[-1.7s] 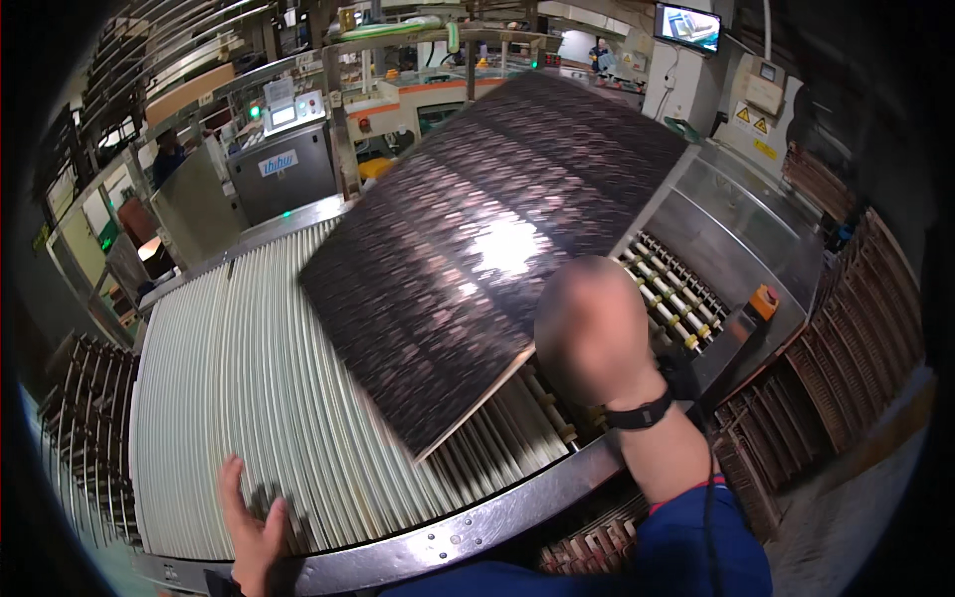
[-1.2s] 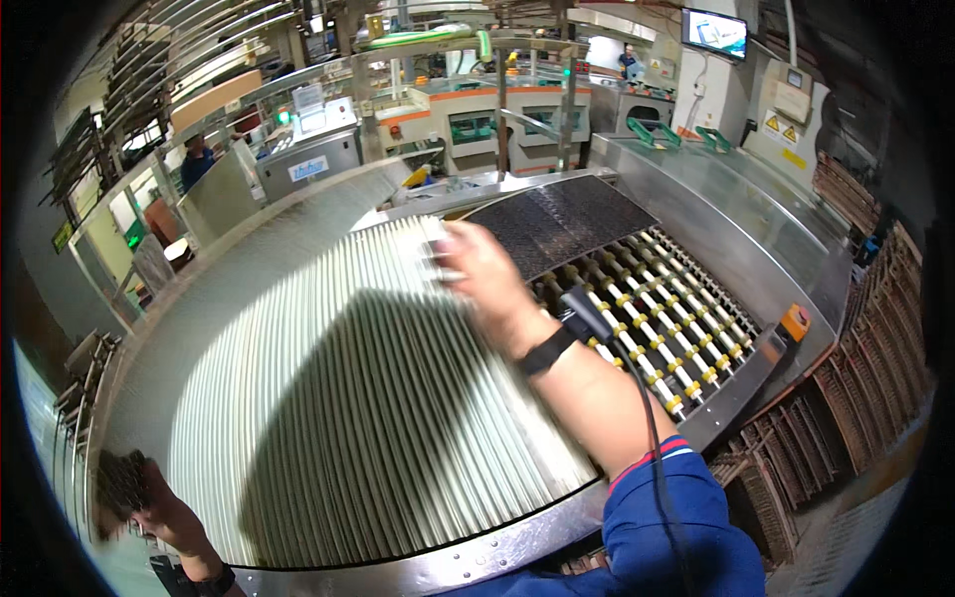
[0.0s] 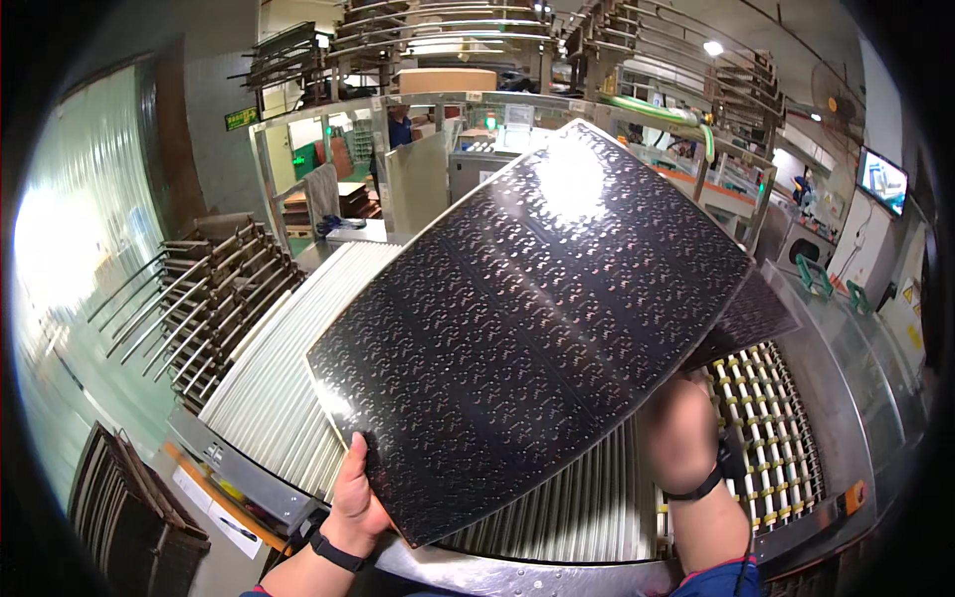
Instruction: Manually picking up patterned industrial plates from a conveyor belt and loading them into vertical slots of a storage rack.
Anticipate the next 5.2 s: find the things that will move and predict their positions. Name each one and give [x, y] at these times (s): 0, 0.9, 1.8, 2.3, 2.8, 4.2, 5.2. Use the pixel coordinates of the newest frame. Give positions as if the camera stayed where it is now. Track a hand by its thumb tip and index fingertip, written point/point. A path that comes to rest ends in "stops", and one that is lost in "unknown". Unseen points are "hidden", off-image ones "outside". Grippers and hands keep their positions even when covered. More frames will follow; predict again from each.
black patterned plate: [522, 328] [422, 318] [455, 407] [530, 439] [842, 402] [894, 459] hidden
black patterned plate: [739, 321] [448, 303] [471, 400] [545, 438] [843, 408] [893, 461] hidden
left hand: [357, 432]/[403, 423] [297, 428]/[344, 426] [273, 420]/[262, 385] [304, 389]/[314, 370] [457, 460]/[459, 445] [491, 534]/[495, 519] outside
right hand: [681, 358]/[665, 332] [450, 533]/[486, 423] [680, 413]/[670, 386] [674, 433]/[649, 414] [874, 478]/[869, 460] [751, 473]/[741, 476] [235, 496]/[217, 477]

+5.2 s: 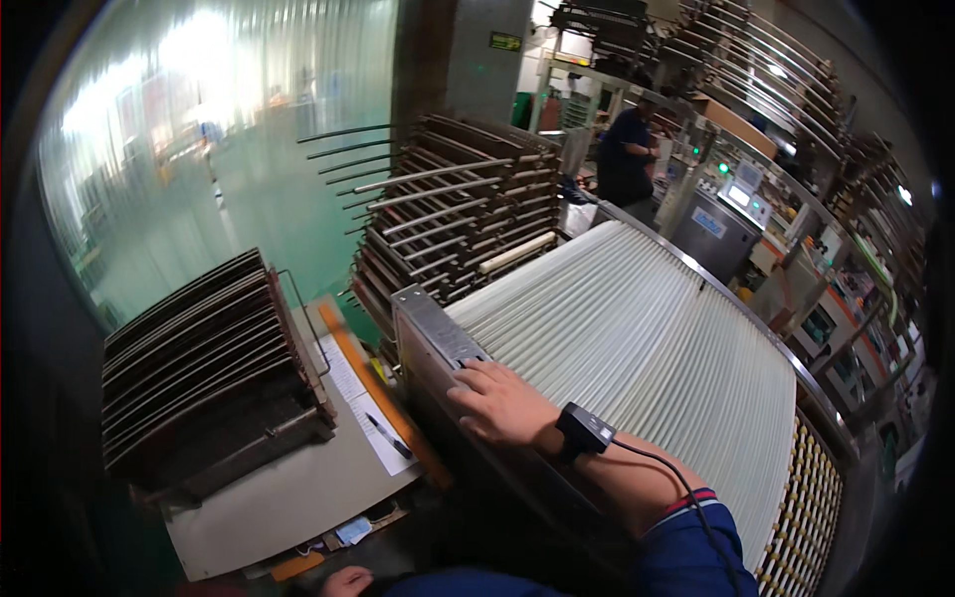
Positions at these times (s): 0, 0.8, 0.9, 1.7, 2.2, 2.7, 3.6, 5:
slotted metal rack loaded with black plates: [212, 376] [212, 376] [212, 376] [212, 376] [212, 376] [203, 404] [184, 440] [158, 384]
left hand: [367, 580]/[368, 573] outside outside outside unknown
right hand: [469, 422]/[458, 395] [423, 411]/[412, 392] [372, 429]/[359, 406] [287, 409]/[295, 391] [321, 430]/[318, 400] [321, 496]/[334, 501] [297, 574]/[311, 592] [321, 470]/[329, 472]

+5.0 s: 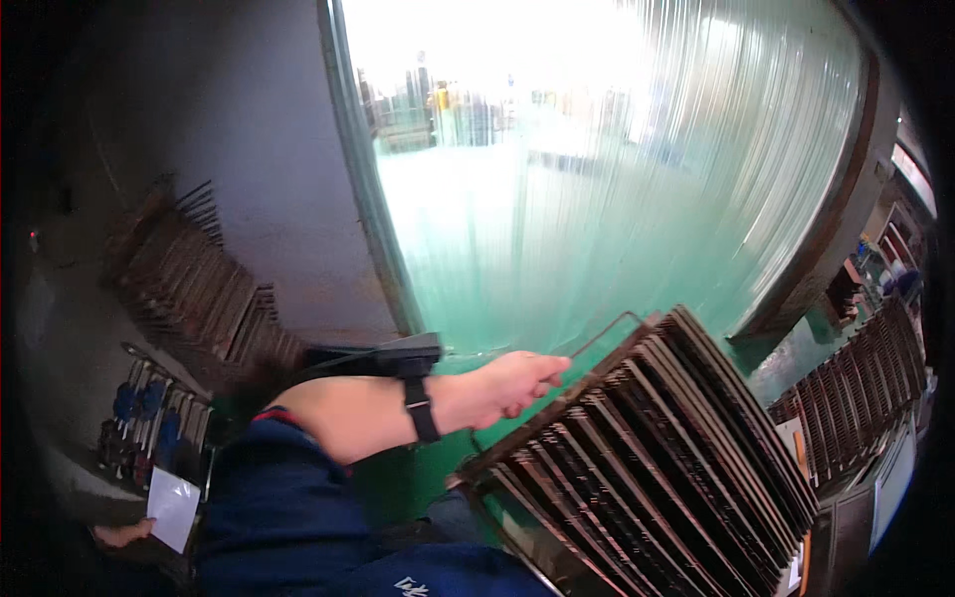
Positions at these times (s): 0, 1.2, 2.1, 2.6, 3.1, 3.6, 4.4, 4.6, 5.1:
slotted metal rack loaded with black plates: [657, 470] [585, 253] [532, 225] [444, 174] [382, 149] [329, 139] [293, 127] [290, 128] [290, 149]
clear plastic strip curtain: [597, 164] [429, 167] hidden hidden hidden hidden hidden hidden hidden
left hand: [563, 360]/[555, 385] [511, 239]/[506, 241] [485, 211]/[479, 221] [399, 176]/[395, 184] [326, 164]/[326, 171] [284, 156]/[287, 160] [258, 143]/[260, 147] [257, 142]/[258, 145] [261, 163]/[262, 163]
right hand: [778, 588]/[761, 586] [727, 304]/[718, 310] [675, 258]/[671, 269] [559, 174]/[559, 183] [461, 133]/[459, 139] [387, 123]/[388, 128] [335, 112]/[336, 115] [329, 117]/[329, 119] [324, 146]/[323, 148]

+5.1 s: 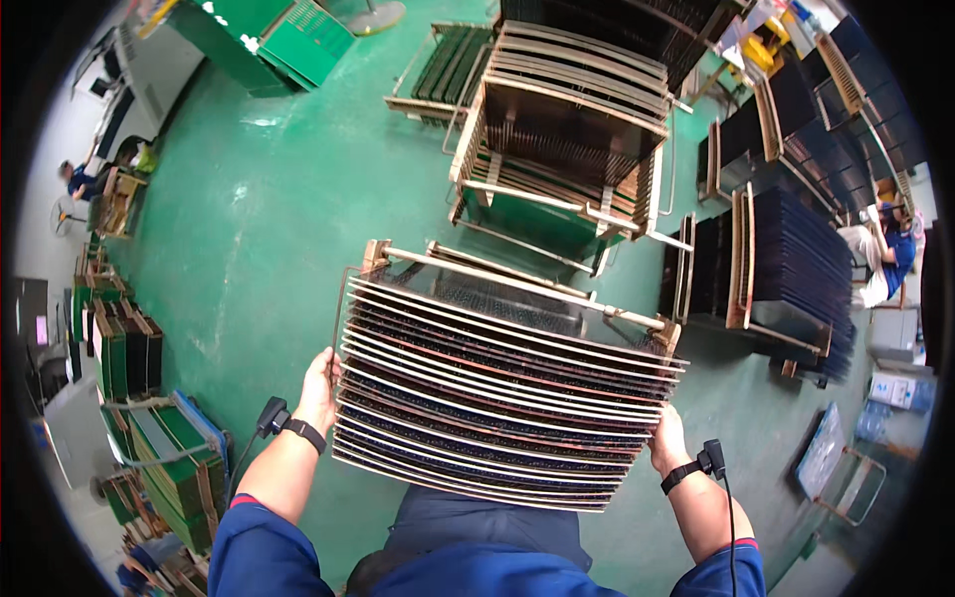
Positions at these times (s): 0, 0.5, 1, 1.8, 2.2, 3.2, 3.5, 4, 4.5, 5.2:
slotted metal rack loaded with black plates: [500, 385] [498, 345] [523, 327] [523, 327] [523, 327] [523, 327] [523, 327] [523, 327] hidden hidden
left hand: [329, 347]/[336, 358] [354, 302]/[363, 307] [370, 290]/[375, 283] [610, 508]/[607, 496] [684, 520]/[674, 504] [772, 447]/[756, 436] [776, 424]/[759, 415] [809, 391]/[796, 383] [809, 405]/[803, 394] [809, 496]/[808, 486]
right hand: [657, 402]/[650, 404] [633, 373]/[630, 372] outside outside outside [767, 575]/[759, 574] [779, 569]/[771, 569] [789, 567]/[780, 566] [772, 560]/[770, 556] [766, 596]/[765, 593]

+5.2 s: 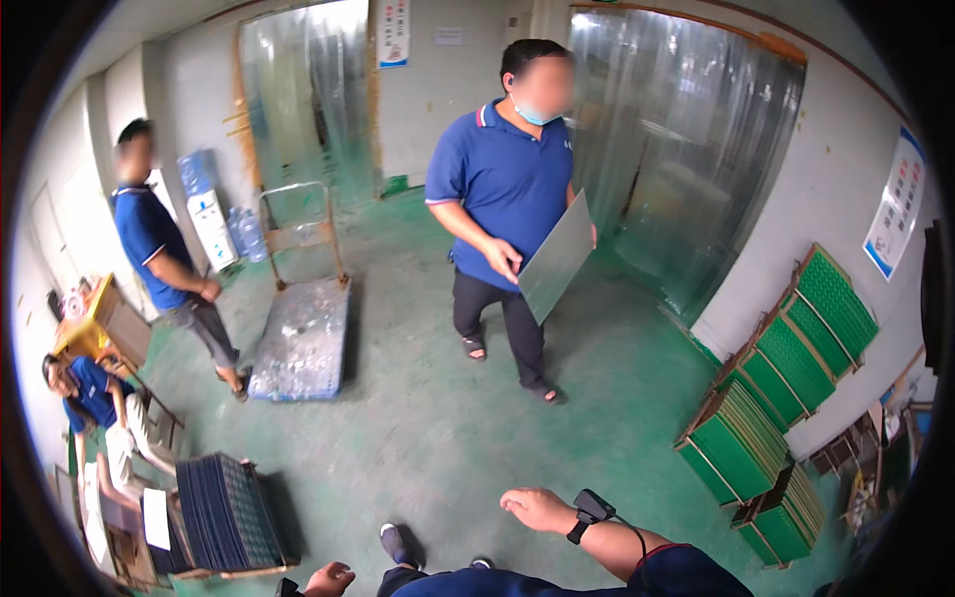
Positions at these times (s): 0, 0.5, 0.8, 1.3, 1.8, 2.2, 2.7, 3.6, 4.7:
clear plastic strip curtain: [679, 157] [679, 157] [679, 157] [679, 157] [679, 157] [679, 157] [679, 157] [679, 157] [745, 211]
left hand: [355, 575]/[348, 570] [346, 457]/[344, 450] [347, 403]/[346, 398] [440, 353]/[432, 356] [537, 306]/[535, 312] [501, 244]/[497, 248] [566, 242]/[561, 246] [668, 182]/[672, 179] [653, 211]/[648, 213]
right hand: [510, 504]/[506, 502] [580, 218]/[598, 182] [627, 236]/[642, 208] [736, 289]/[761, 285] [672, 300]/[681, 304] [622, 349]/[626, 356] [675, 266]/[676, 268] [684, 258]/[686, 264] [753, 238]/[757, 239]

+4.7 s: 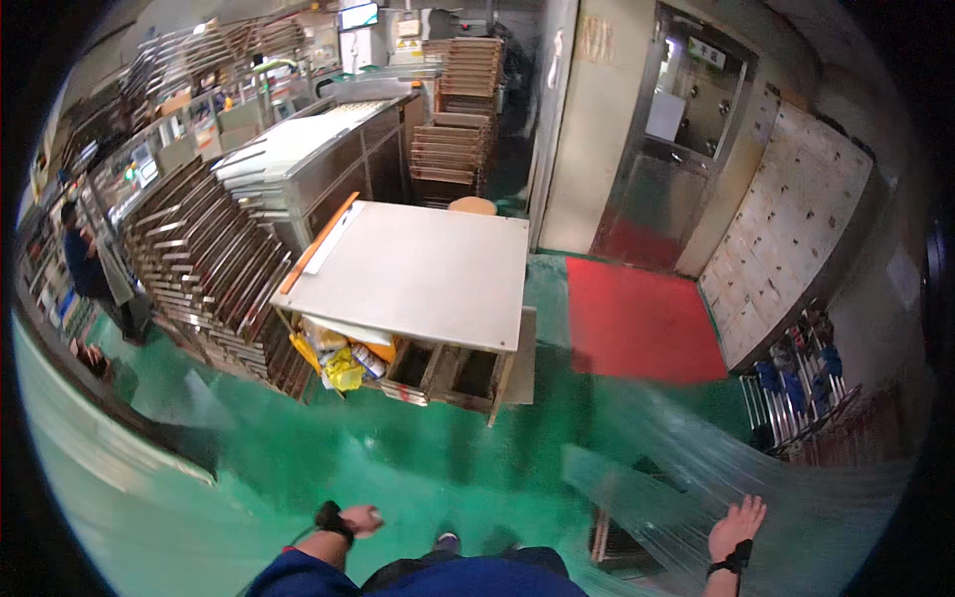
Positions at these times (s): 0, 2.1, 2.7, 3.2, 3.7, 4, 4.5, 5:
clear plastic strip curtain: [716, 500] hidden hidden hidden [449, 235] stops
left hand: [384, 523]/[376, 513] [572, 295]/[565, 297] [602, 221]/[595, 225] [615, 227]/[608, 237] [628, 248]/[628, 262] [612, 261]/[614, 270] [609, 273]/[608, 271] [544, 224]/[546, 228]
right hand: [727, 521]/[736, 511] [686, 258]/[686, 262] [676, 228]/[671, 232] [685, 209]/[679, 214] [657, 200]/[654, 208] [632, 197]/[629, 205] [582, 187]/[579, 193] [515, 181]/[515, 185]

